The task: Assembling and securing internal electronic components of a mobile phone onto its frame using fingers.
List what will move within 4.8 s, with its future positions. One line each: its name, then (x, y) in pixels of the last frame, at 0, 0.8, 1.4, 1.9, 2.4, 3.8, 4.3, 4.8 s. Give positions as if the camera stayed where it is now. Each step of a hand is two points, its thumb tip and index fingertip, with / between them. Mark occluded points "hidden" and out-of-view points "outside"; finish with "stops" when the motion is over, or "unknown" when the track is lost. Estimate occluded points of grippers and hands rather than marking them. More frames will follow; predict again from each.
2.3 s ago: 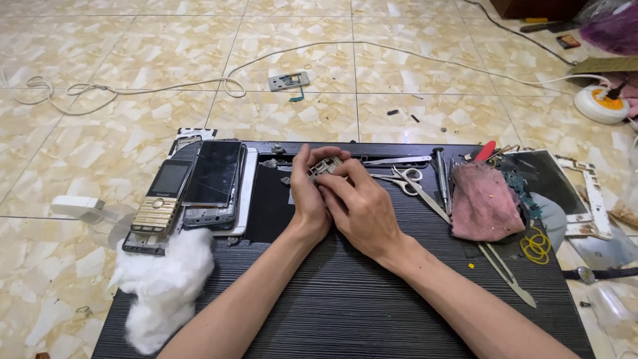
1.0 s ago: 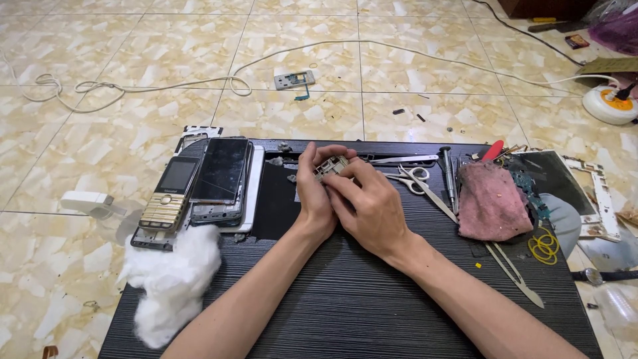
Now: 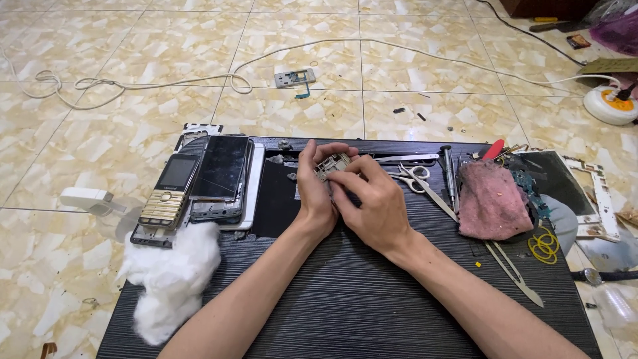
left hand: (309, 141)/(344, 147) (304, 140)/(342, 145) (293, 138)/(326, 135) (292, 140)/(329, 136) (291, 140)/(331, 139) (296, 137)/(334, 142) stops
right hand: (333, 181)/(330, 177) (328, 189)/(322, 184) (346, 174)/(342, 171) (327, 189)/(325, 185) (326, 189)/(323, 186) (329, 186)/(323, 182) (324, 190)/(323, 188) (326, 190)/(326, 187)

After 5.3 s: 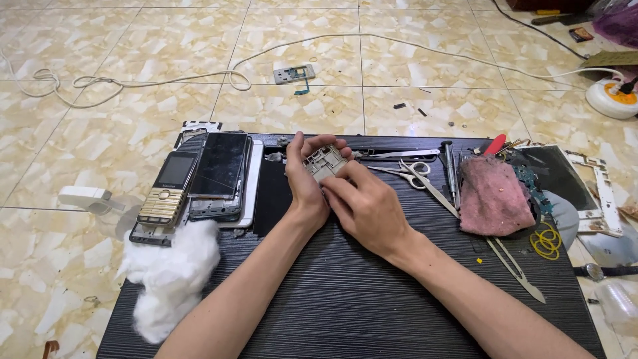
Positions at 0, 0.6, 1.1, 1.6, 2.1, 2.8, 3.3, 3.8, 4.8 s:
right hand: (325, 188)/(322, 185) (330, 176)/(327, 173) (329, 180)/(326, 175) (328, 179)/(325, 176) (328, 181)/(327, 179) (325, 187)/(322, 184) (326, 187)/(323, 183) (326, 185)/(324, 180) (327, 179)/(324, 176)

